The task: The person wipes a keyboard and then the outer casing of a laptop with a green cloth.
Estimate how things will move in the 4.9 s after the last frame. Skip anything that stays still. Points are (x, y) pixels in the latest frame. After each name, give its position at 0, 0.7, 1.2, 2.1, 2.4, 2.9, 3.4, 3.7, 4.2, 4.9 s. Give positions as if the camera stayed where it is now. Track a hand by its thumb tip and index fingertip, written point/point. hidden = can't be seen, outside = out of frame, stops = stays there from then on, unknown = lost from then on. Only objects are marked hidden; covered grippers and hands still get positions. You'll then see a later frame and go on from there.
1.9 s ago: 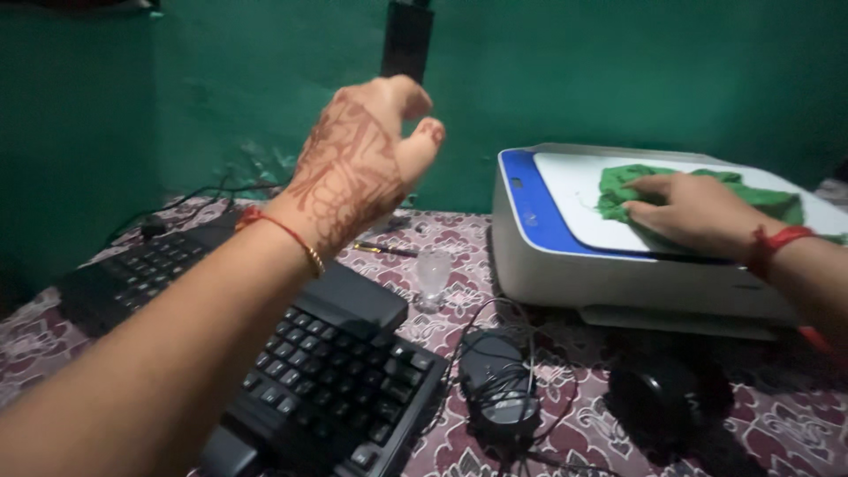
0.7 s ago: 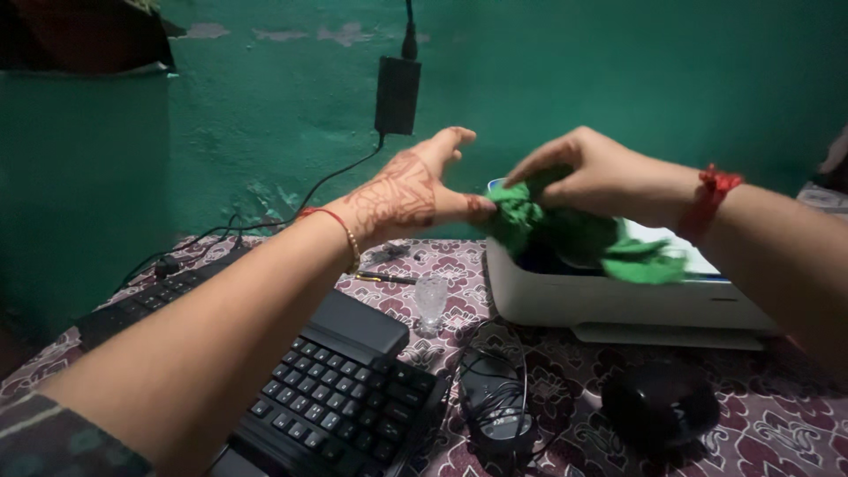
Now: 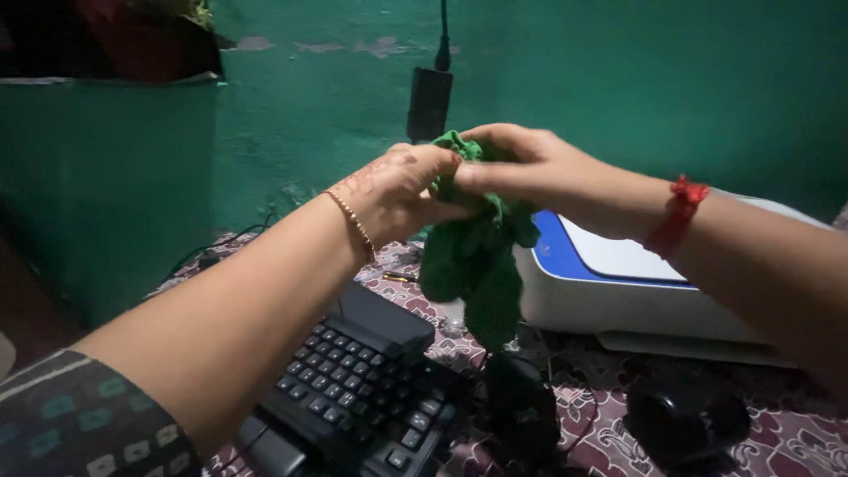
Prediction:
green cloth: (480, 238) (491, 240) (498, 250) (498, 265) (493, 269) (480, 281) (471, 294) (456, 291) (440, 296) (434, 291)
left hand: (466, 166)/(474, 161) (446, 217)/(426, 191) (428, 299)/(439, 250) (398, 334)/(374, 310) (396, 334)/(378, 309) (398, 329)/(380, 308) (386, 304)/(385, 280) (392, 306)/(386, 299) (390, 331)/(384, 303) (385, 330)/(379, 296)
right hand: (476, 183)/(460, 151) (517, 195)/(472, 162) (517, 202)/(475, 168) (508, 212)/(475, 180) (502, 217)/(470, 185) (473, 224)/(453, 193) (462, 241)/(446, 212) (452, 243)/(438, 213) (417, 251)/(409, 222) (425, 246)/(409, 220)

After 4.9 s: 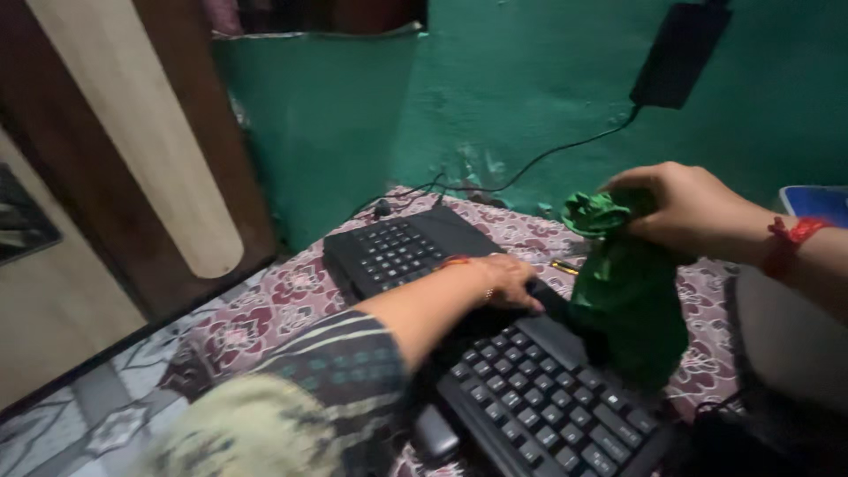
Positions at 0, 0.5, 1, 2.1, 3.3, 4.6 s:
green cloth: (625, 285) (633, 259) (628, 255) (638, 269) (597, 266) (518, 298)
black keyboard: (464, 331) (464, 331) (474, 333) (506, 353) (516, 323) (505, 317)
left hand: (540, 313)/(535, 275) (527, 314)/(525, 291) (514, 390)/(551, 336) (540, 343)/(549, 303) (462, 254)/(448, 236) (360, 202)/(360, 203)
right hand: (626, 228)/(606, 194) (633, 206)/(607, 167) (629, 204)/(600, 164) (640, 219)/(625, 175) (609, 220)/(585, 177) (499, 272)/(476, 241)

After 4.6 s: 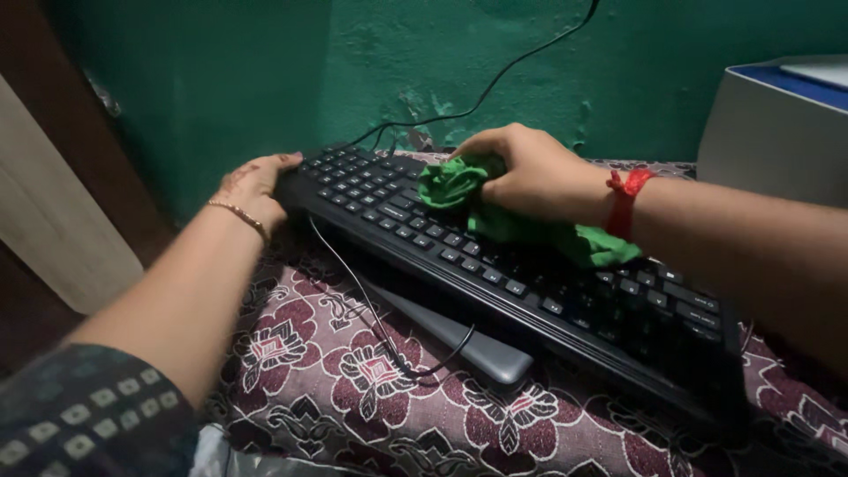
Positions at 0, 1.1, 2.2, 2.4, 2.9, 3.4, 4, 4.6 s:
green cloth: (517, 215) (446, 209) (452, 202) (385, 199) (447, 203) (464, 223) (376, 191) (473, 201)
left hand: (297, 153)/(297, 156) (306, 179)/(299, 191) (309, 179)/(297, 192) (308, 178)/(299, 191) (311, 179)/(299, 196) (309, 180)/(299, 193) (315, 178)/(300, 188) (317, 185)/(298, 197)
right hand: (490, 189)/(455, 159) (412, 185)/(389, 177) (414, 180)/(379, 156) (394, 212)/(359, 191) (413, 179)/(372, 152) (427, 215)/(375, 207) (409, 197)/(355, 181) (430, 172)/(394, 150)

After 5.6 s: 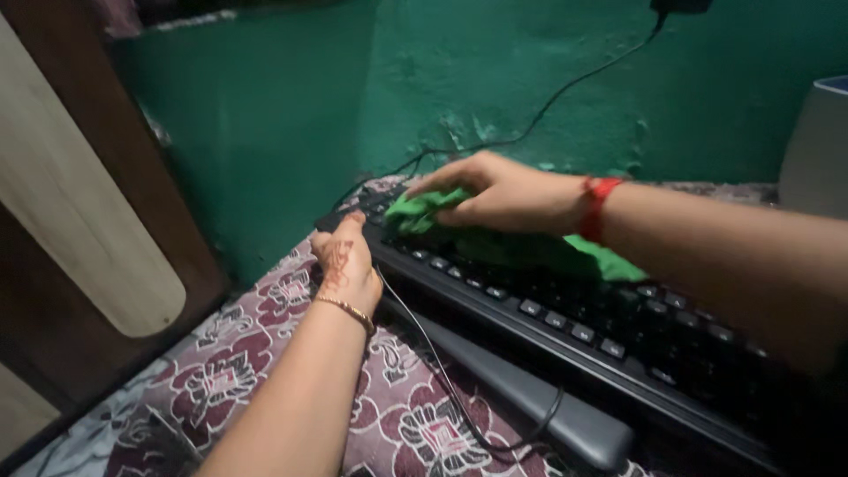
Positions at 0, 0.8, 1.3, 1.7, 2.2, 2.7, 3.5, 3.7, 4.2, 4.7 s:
green cloth: (488, 238) (482, 250) (487, 252) (454, 240) (432, 221) (540, 226) (586, 248) (542, 226) (579, 265) (486, 232)
black keyboard: (543, 301) (564, 309) (570, 312) (509, 279) (488, 249) (575, 261) (590, 266) (584, 264) (582, 267) (577, 264)
left hand: (359, 215)/(333, 224) (363, 216)/(330, 227) (366, 208)/(342, 219) (344, 218)/(314, 237) (327, 220)/(272, 234) (393, 187)/(343, 202) (392, 194)/(341, 200) (401, 192)/(345, 202) (403, 197)/(344, 204) (403, 199)/(342, 207)
right hand: (441, 220)/(405, 195) (484, 252)/(436, 233) (489, 254)/(434, 231) (478, 255)/(420, 229) (452, 234)/(405, 212) (536, 230)/(475, 199) (546, 231)/(501, 202) (523, 221)/(478, 185) (555, 255)/(493, 230) (516, 238)/(463, 215)

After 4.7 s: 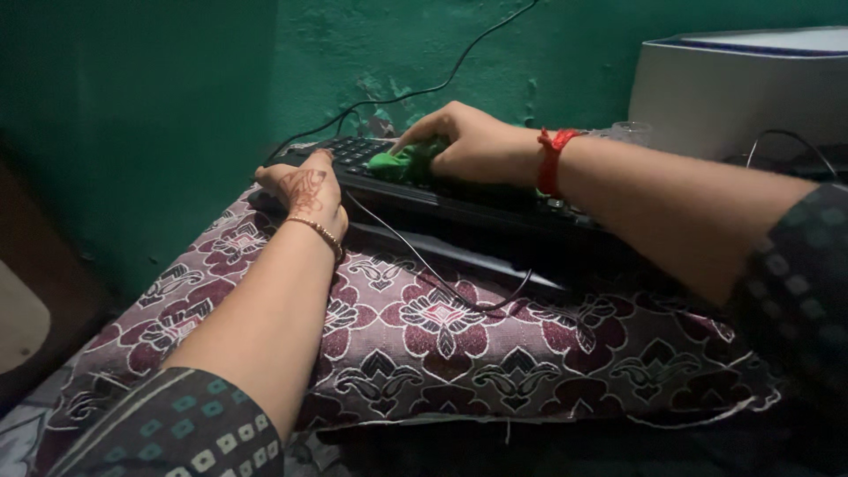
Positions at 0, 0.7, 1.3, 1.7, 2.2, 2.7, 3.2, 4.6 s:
green cloth: (413, 164) (493, 163) (405, 167) (467, 177) (399, 166) (464, 183) (439, 149) (384, 127)
left hand: (327, 154)/(263, 171) (330, 154)/(269, 168) (335, 149)/(274, 162) (337, 156)/(281, 167) (335, 157)/(269, 173) (333, 157)/(266, 172) (326, 154)/(272, 158) (307, 151)/(275, 166)
right hand: (439, 165)/(391, 153) (458, 152)/(412, 135) (437, 170)/(379, 158) (481, 178)/(417, 173) (425, 173)/(375, 155) (494, 190)/(429, 185) (410, 136)/(372, 103) (365, 132)/(357, 119)

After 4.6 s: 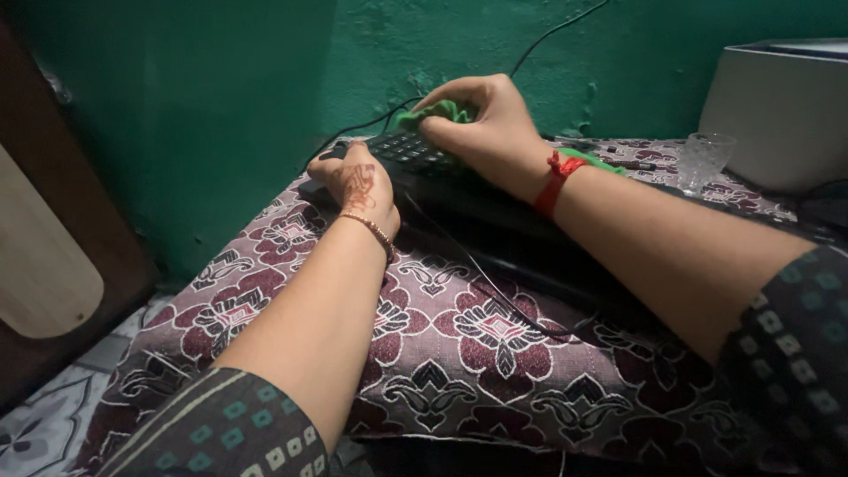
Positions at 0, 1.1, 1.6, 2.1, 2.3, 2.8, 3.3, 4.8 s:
green cloth: (444, 125) (437, 143) (436, 153) (445, 159) (443, 141) (447, 158) (532, 161) (511, 172)
left hand: (359, 143)/(326, 156) (363, 146)/(329, 157) (369, 150)/(329, 160) (374, 151)/(328, 159) (373, 149)/(326, 156) (378, 149)/(327, 156) (377, 141)/(335, 174) (404, 156)/(364, 175)
right hand: (425, 128)/(416, 115) (431, 147)/(418, 133) (426, 161)/(411, 150) (435, 149)/(426, 154) (431, 141)/(415, 128) (443, 160)/(429, 156) (496, 142)/(474, 131) (514, 189)/(476, 177)

